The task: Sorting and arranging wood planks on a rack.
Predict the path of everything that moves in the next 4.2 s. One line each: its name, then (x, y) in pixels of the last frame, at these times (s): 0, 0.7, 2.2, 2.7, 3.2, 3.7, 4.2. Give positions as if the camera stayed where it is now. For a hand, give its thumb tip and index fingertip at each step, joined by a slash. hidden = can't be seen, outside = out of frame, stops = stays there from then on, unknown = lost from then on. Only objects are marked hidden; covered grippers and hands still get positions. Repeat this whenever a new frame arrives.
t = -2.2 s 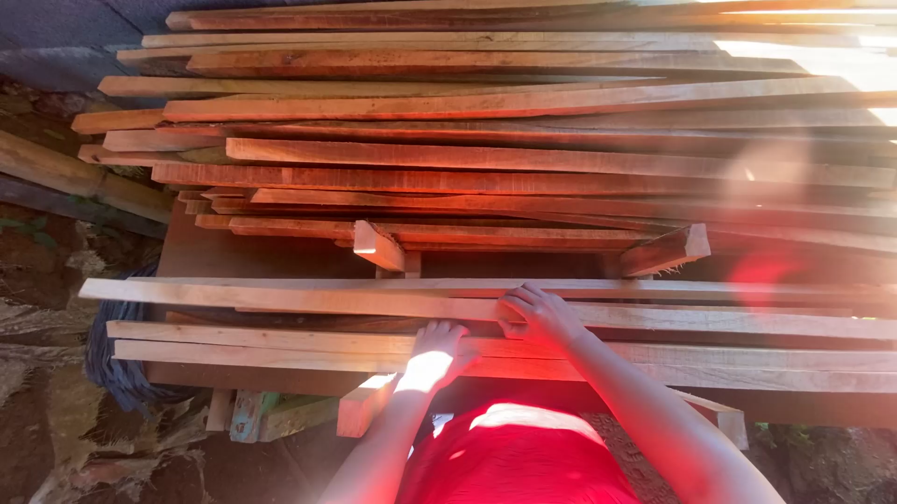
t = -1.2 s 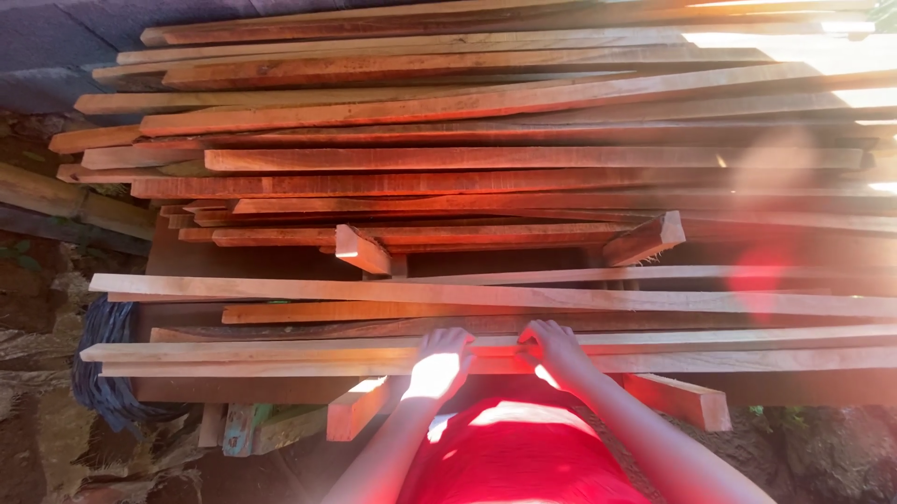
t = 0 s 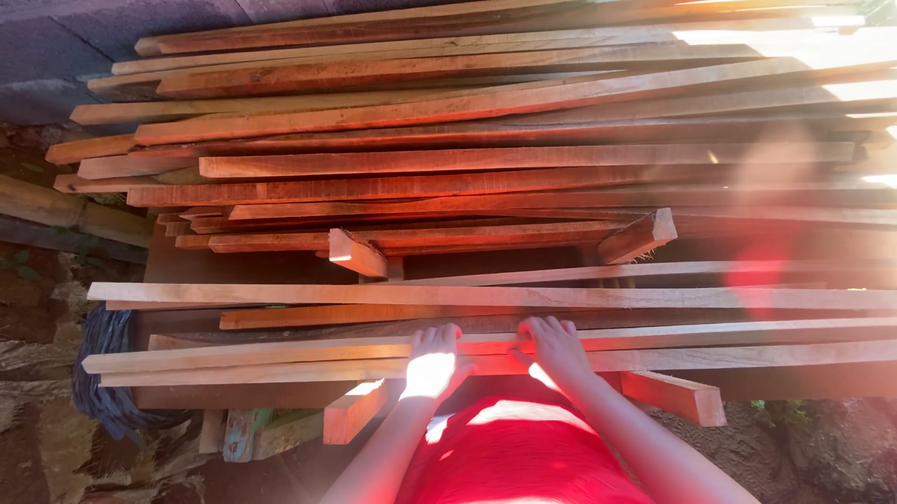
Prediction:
pale plank with white end: (502, 295) (502, 295) (497, 325) stops
thin bowed pale plank: (502, 277) (502, 277) (502, 277) (492, 272) (494, 280) (492, 292) (493, 297)
left hand: (472, 368)/(458, 336) (471, 365)/(453, 328) (467, 347)/(452, 314) (479, 379)/(447, 313) (465, 380)/(450, 313) (470, 371)/(447, 311) (464, 364)/(448, 310)
right hand: (514, 355)/(526, 333) (517, 345)/(516, 332) (508, 330)/(507, 314) (505, 310)/(507, 293) (492, 298)/(503, 278) (500, 312)/(507, 288) (494, 306)/(508, 291)

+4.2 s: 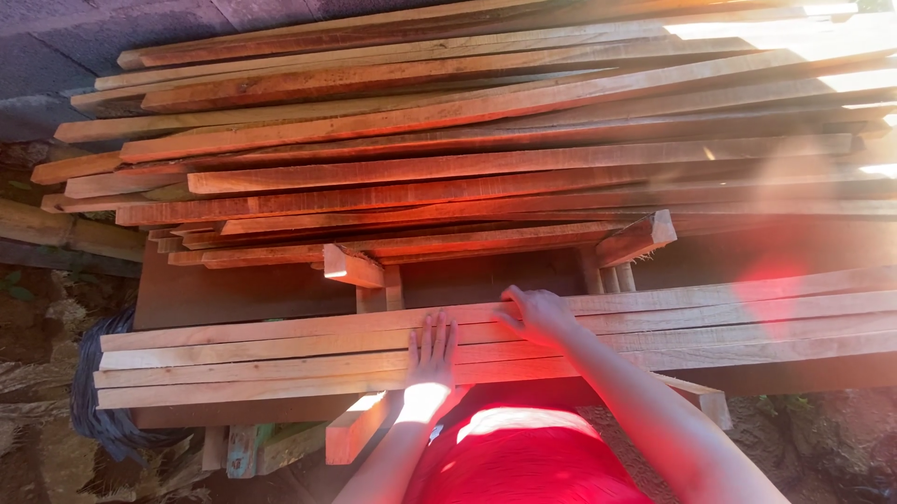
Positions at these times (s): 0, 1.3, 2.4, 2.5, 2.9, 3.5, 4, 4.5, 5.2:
thin bowed pale plank: (498, 312) (500, 310) (498, 312) (496, 310) (498, 312) (495, 318) (485, 297) stops
long orange-tan plank: (474, 109) (474, 109) (474, 109) (474, 109) (474, 109) (474, 109) (486, 115) (488, 134) (482, 169)
square-ended reddish plank: (519, 160) (519, 160) (519, 160) (519, 160) (519, 160) (519, 160) (519, 160) (519, 160) (502, 183)
left hand: (469, 374)/(450, 321) (456, 363)/(453, 325) (494, 388)/(480, 316) (496, 385)/(479, 314) (502, 364)/(474, 298) (490, 313)/(463, 316) (466, 153)/(449, 141) (445, 158)/(420, 138) (430, 217)/(416, 177)
right hand: (497, 315)/(510, 299) (503, 309)/(503, 299) (509, 291)/(542, 303) (509, 287)/(538, 303) (512, 293)/(538, 307) (514, 302)/(537, 304) (533, 141)/(542, 129) (535, 147)/(557, 125) (522, 206)/(537, 163)

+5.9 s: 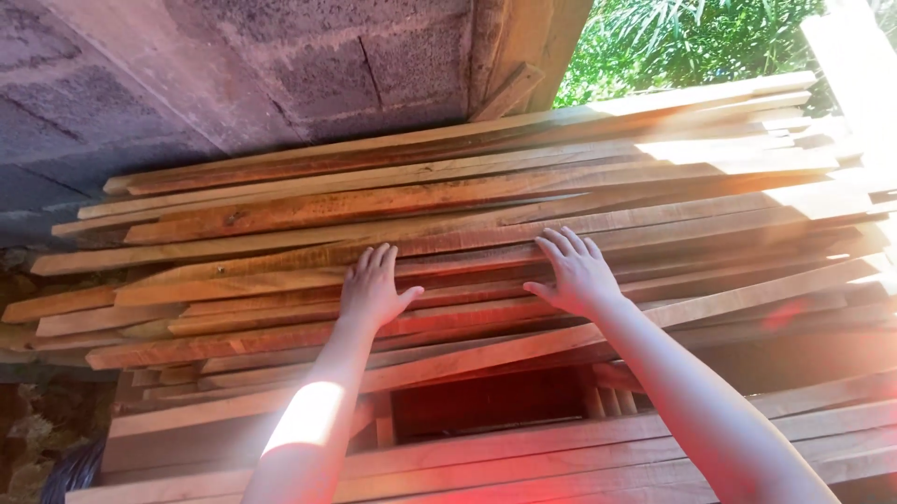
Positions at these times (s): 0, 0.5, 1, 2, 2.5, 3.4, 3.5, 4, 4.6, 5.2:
pointed brown planks: (476, 249) (465, 256) (464, 282) (465, 313) (453, 326) (469, 320) stops
knotty orange plank: (455, 193) (455, 193) (455, 193) (455, 193) (455, 193) (451, 229) (453, 244) (450, 301) stops
left hand: (418, 288)/(389, 244) (405, 294)/(385, 245) (415, 325)/(393, 269) (421, 345)/(403, 296) (416, 290)/(392, 259) (390, 260)/(378, 230) (390, 272)/(382, 242) (399, 271)/(381, 284) (418, 273)/(397, 245) (411, 272)/(391, 248)
right hand: (525, 285)/(537, 239) (534, 278)/(535, 228) (529, 308)/(543, 263) (538, 325)/(543, 284) (516, 301)/(539, 297) (537, 235)/(540, 206) (551, 248)/(551, 218) (546, 263)/(564, 262) (511, 267)/(513, 222) (500, 272)/(516, 226)

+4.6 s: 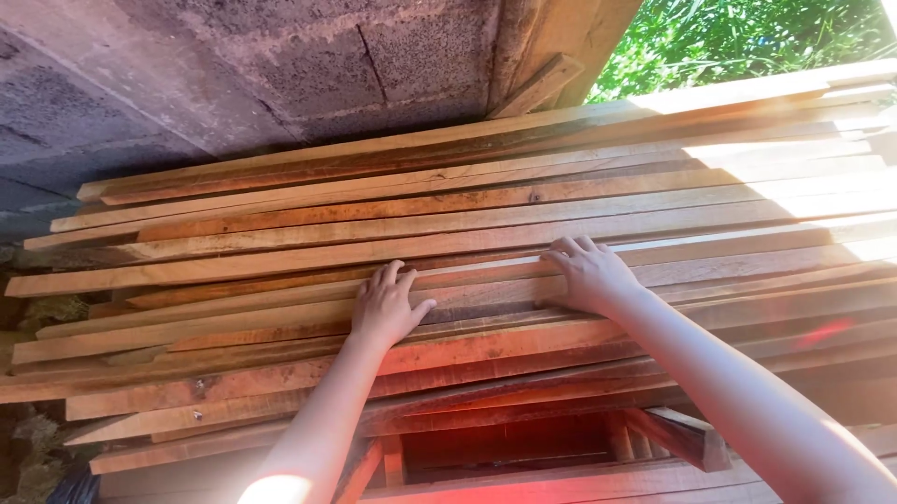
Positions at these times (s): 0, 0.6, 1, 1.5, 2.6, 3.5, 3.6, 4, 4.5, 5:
smooth pale plank: (476, 273) (478, 276) (479, 276) (481, 284) (487, 335) outside outside outside outside outside
left hand: (435, 304)/(412, 269) (427, 302)/(406, 273) (433, 301)/(404, 276) (426, 311)/(416, 285) (433, 360)/(423, 332) outside outside outside outside outside
right hand: (541, 305)/(544, 252) (528, 310)/(547, 256) (523, 291)/(546, 255) (533, 302)/(542, 270) (574, 334)/(562, 304) outside outside outside outside outside

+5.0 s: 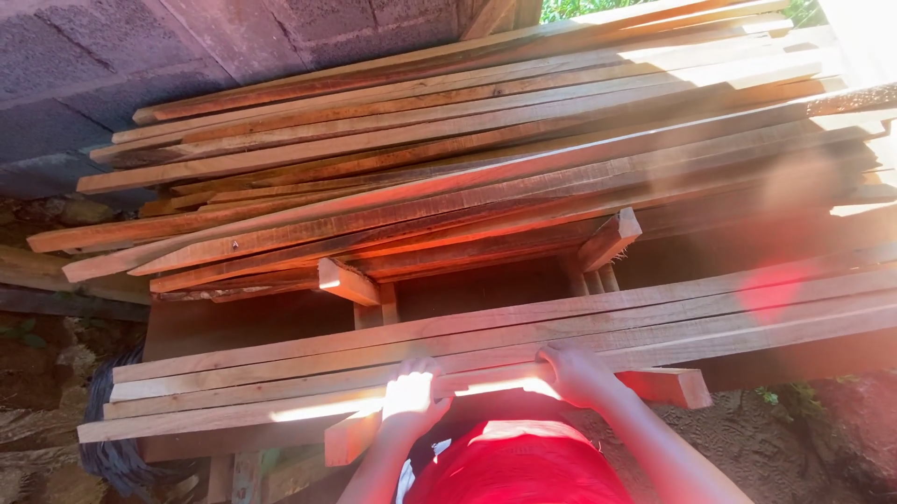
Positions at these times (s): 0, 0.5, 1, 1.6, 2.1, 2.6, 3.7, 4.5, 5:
left hand: (447, 399)/(439, 371) (455, 401)/(447, 374) (463, 399)/(461, 371) (467, 401)/(464, 375) (469, 391)/(461, 365) (506, 263)/(490, 261) (407, 148)/(398, 126) (404, 153)/(413, 115) (405, 154)/(413, 132)
right hand: (541, 372)/(544, 361) (540, 385)/(532, 363) (538, 385)/(529, 362) (499, 351)/(513, 308) (475, 316)/(506, 318) (476, 231)/(478, 230) (482, 121)/(477, 92) (488, 120)/(475, 98) (476, 126)/(470, 96)

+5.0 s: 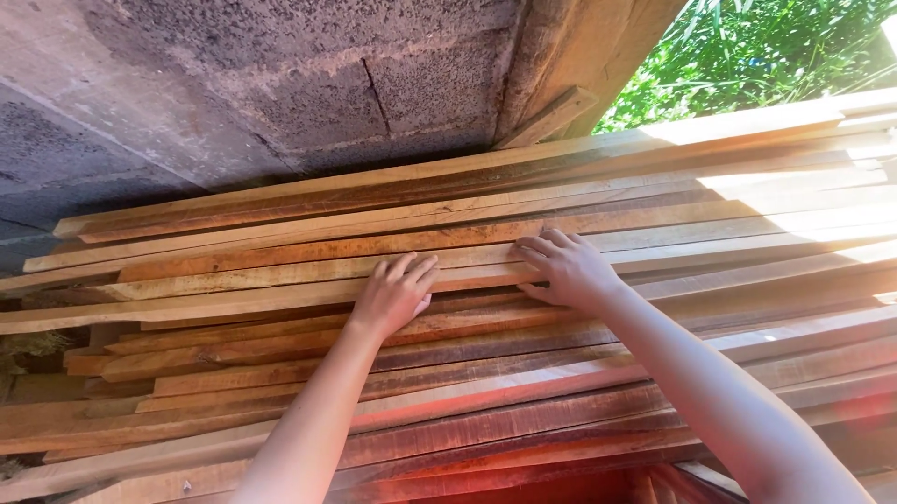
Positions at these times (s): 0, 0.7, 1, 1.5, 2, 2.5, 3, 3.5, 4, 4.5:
long pale planks: (476, 272) (475, 247) (484, 307) (508, 454) outside outside outside outside outside outside
left hand: (426, 296)/(436, 269) (398, 249)/(411, 228) (394, 312)/(414, 284) (419, 471)/(435, 426) outside outside outside outside outside outside
right hand: (523, 287)/(515, 247) (539, 239)/(527, 218) (578, 315)/(559, 276) (626, 464)/(602, 425) outside outside outside outside outside outside

